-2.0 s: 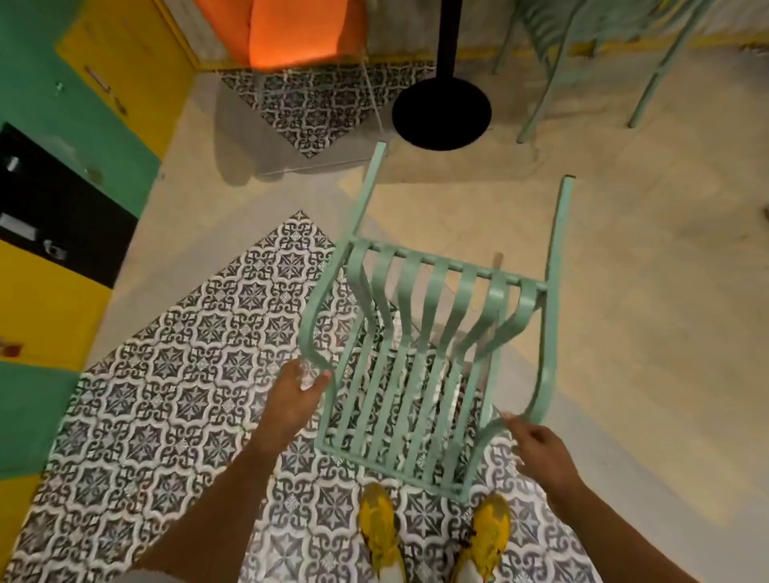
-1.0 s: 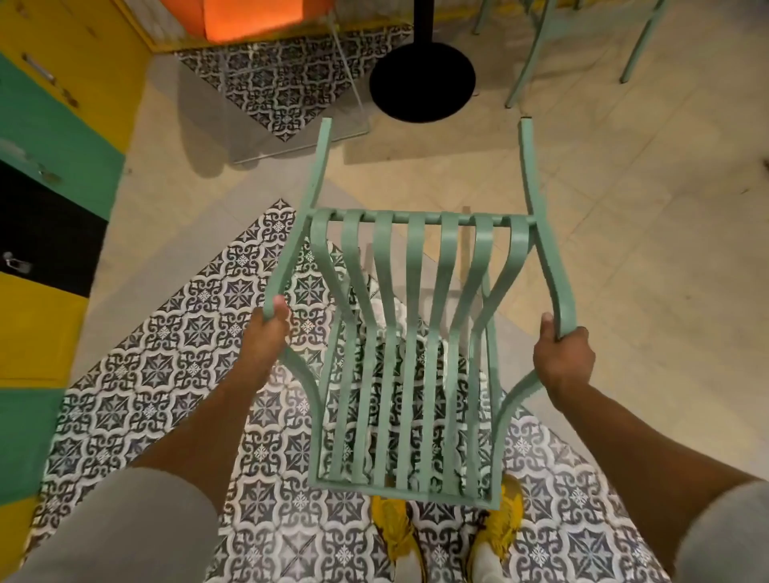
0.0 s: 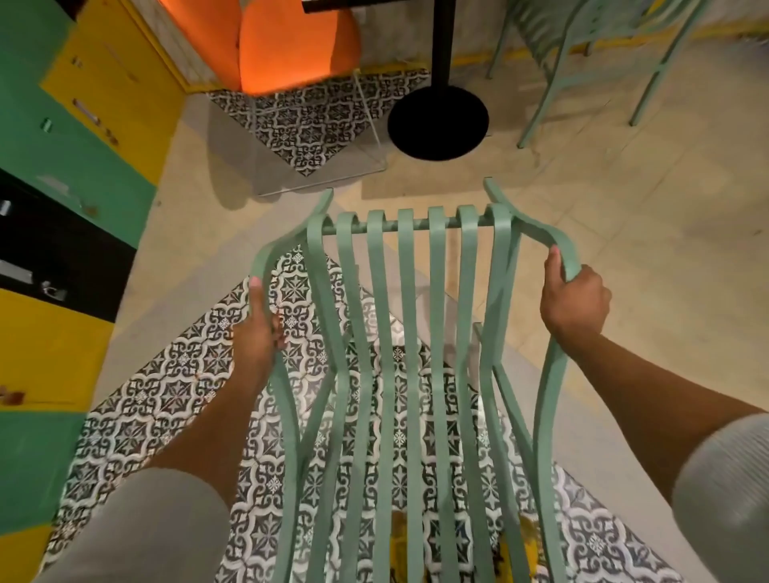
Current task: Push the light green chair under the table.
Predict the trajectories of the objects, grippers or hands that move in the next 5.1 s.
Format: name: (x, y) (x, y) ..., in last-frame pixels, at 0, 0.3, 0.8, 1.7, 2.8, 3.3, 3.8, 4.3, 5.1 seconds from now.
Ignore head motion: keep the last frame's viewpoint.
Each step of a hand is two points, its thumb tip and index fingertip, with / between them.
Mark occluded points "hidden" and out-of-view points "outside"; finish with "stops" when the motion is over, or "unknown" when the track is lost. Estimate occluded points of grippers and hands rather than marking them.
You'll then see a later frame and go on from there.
light green slatted chair: (412, 361) (414, 361) (412, 368) (414, 367) (428, 424) (422, 422) (432, 357) (470, 265) (476, 181)
left hand: (256, 281)/(280, 329) (253, 260)/(281, 311) (280, 277)/(288, 310) (295, 378)/(298, 407) (360, 456)/(358, 451) (356, 517)/(336, 542) (370, 448)/(359, 457) (432, 312)/(410, 341) (451, 192)/(428, 221)
right hand: (559, 248)/(561, 286) (575, 258)/(553, 296) (567, 270)/(540, 329) (540, 354)/(558, 384) (501, 434)/(513, 450) (530, 529)/(548, 574) (546, 461)/(561, 474) (569, 350)/(579, 343) (561, 196)/(566, 213)

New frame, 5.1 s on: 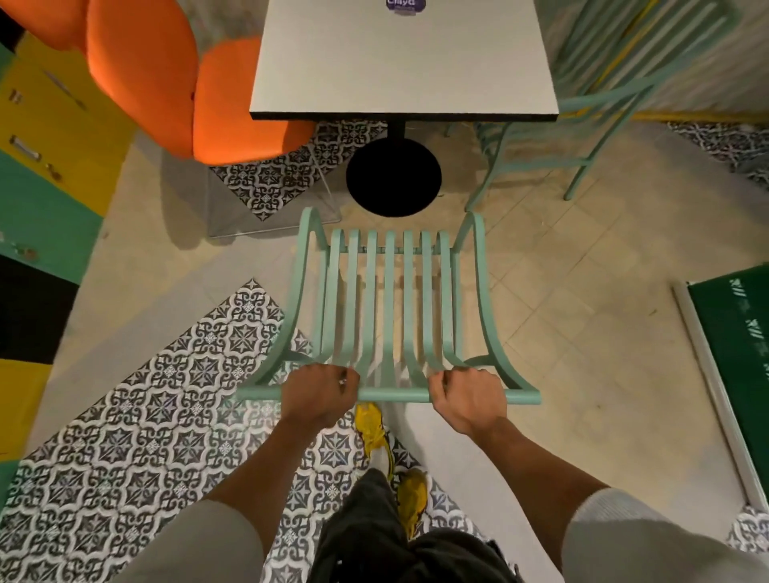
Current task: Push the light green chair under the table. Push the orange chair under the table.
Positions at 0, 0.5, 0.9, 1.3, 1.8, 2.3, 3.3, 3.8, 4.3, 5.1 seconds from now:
light green slatted chair: (388, 327) (387, 280) (392, 260) (396, 245) (384, 248) stops
orange padded chair: (214, 106) (214, 106) (214, 106) (214, 106) (214, 106) (214, 106) (214, 106) (214, 106) (211, 64) (193, 50)
left hand: (353, 369)/(336, 382) (353, 293)/(340, 320) (360, 268)/(348, 284) (369, 234)/(360, 253) (311, 188)/(303, 191) (134, 104)/(106, 89) outside outside outside outside
right hand: (440, 380)/(447, 386) (435, 303)/(448, 319) (437, 275)/(452, 287) (449, 255)/(460, 264) (371, 193)/(387, 193) (190, 99)/(226, 76) outside outside outside outside

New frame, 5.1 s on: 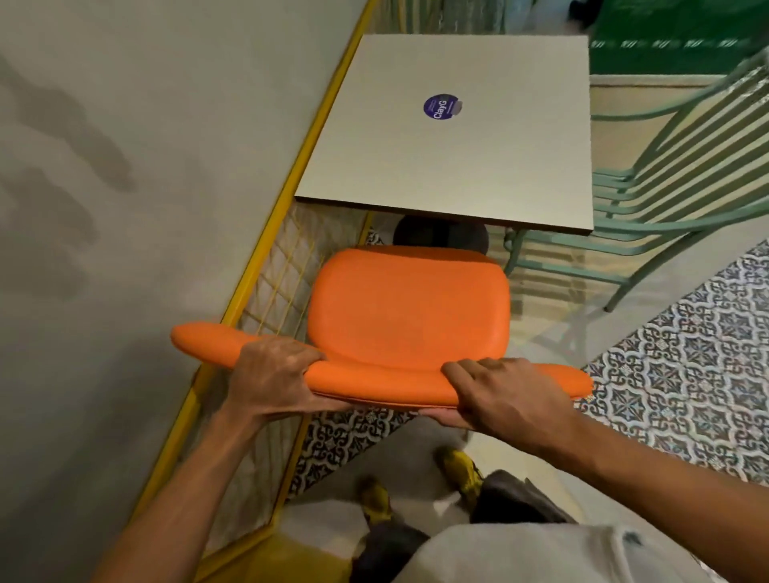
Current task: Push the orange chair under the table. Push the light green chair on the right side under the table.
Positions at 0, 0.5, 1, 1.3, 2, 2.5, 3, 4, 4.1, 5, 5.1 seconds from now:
orange padded chair: (402, 331) (395, 314) (390, 290) (389, 284) (390, 287) (394, 283) (426, 296) stops
left hand: (348, 396)/(317, 358) (323, 391)/(281, 361) (322, 347)/(281, 321) (324, 347)/(287, 315) (320, 346)/(277, 321) (337, 314)/(313, 311) (513, 307)/(487, 286) outside/(745, 195) outside/(726, 176) (764, 116)/(694, 129) outside/(715, 133)
right hand: (429, 409)/(462, 379) (374, 399)/(432, 366) (370, 357)/(431, 334) (368, 352)/(428, 334) (365, 353)/(424, 331) (372, 349)/(426, 333) (575, 362)/(611, 355) outside outside outside/(741, 98) outside/(758, 95)

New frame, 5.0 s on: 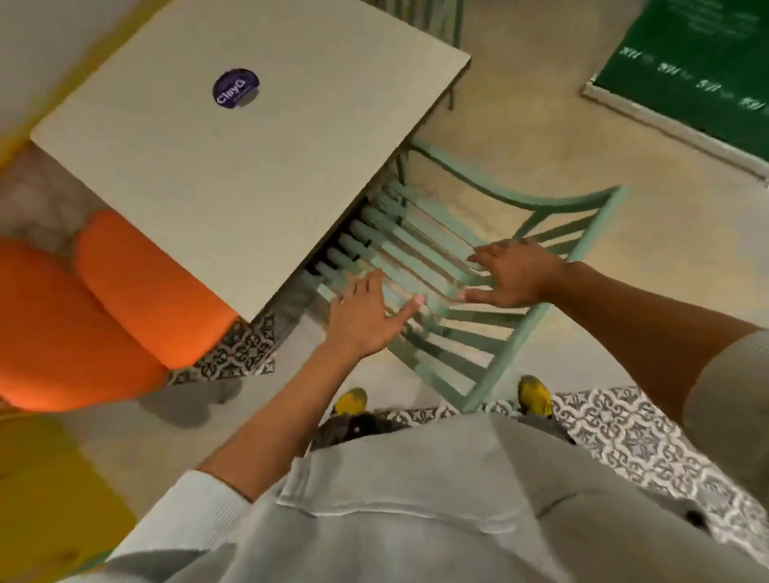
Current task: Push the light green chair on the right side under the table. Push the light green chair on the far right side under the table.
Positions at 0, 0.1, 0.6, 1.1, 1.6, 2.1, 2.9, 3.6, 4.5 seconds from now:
light green slatted chair: (451, 282) (451, 282) (442, 285) (439, 285) (444, 268) (444, 264) (464, 242) stops
left hand: (421, 297)/(378, 266) (453, 302)/(400, 283) (558, 325)/(494, 327) (537, 331)/(504, 338) (518, 324)/(513, 311) (540, 299)/(493, 294) (612, 70)/(530, 88) outside outside
right hand: (455, 296)/(467, 252) (496, 296)/(498, 256) (588, 282)/(566, 247) (573, 287)/(563, 259) (573, 257)/(556, 238) (573, 255)/(547, 232) (644, 14)/(599, 1) outside outside

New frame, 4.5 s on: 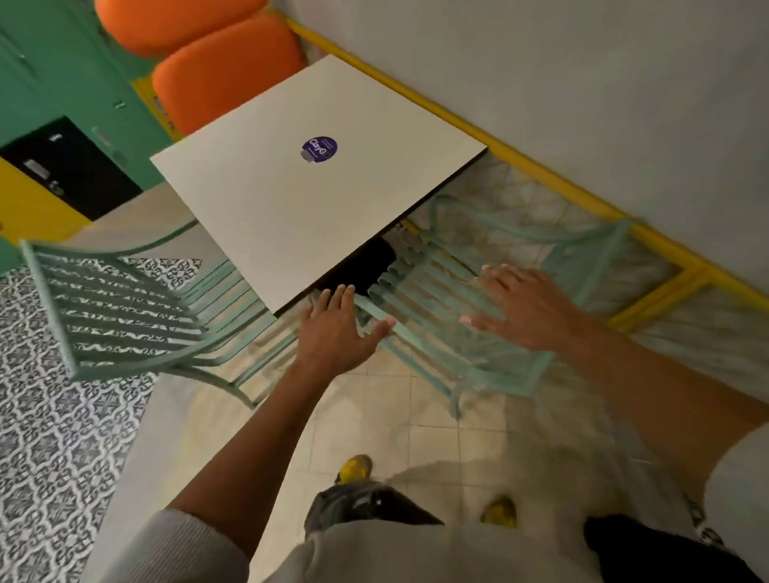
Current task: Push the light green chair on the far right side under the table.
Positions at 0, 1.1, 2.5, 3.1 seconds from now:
light green slatted chair: (469, 307) (469, 307) (465, 296) (462, 287)
left hand: (393, 317)/(349, 282) (571, 269)/(506, 272) (529, 309)/(517, 297) (550, 296)/(515, 297)
right hand: (466, 317)/(485, 281) (593, 259)/(573, 243) (576, 274)/(556, 269) (569, 257)/(548, 253)

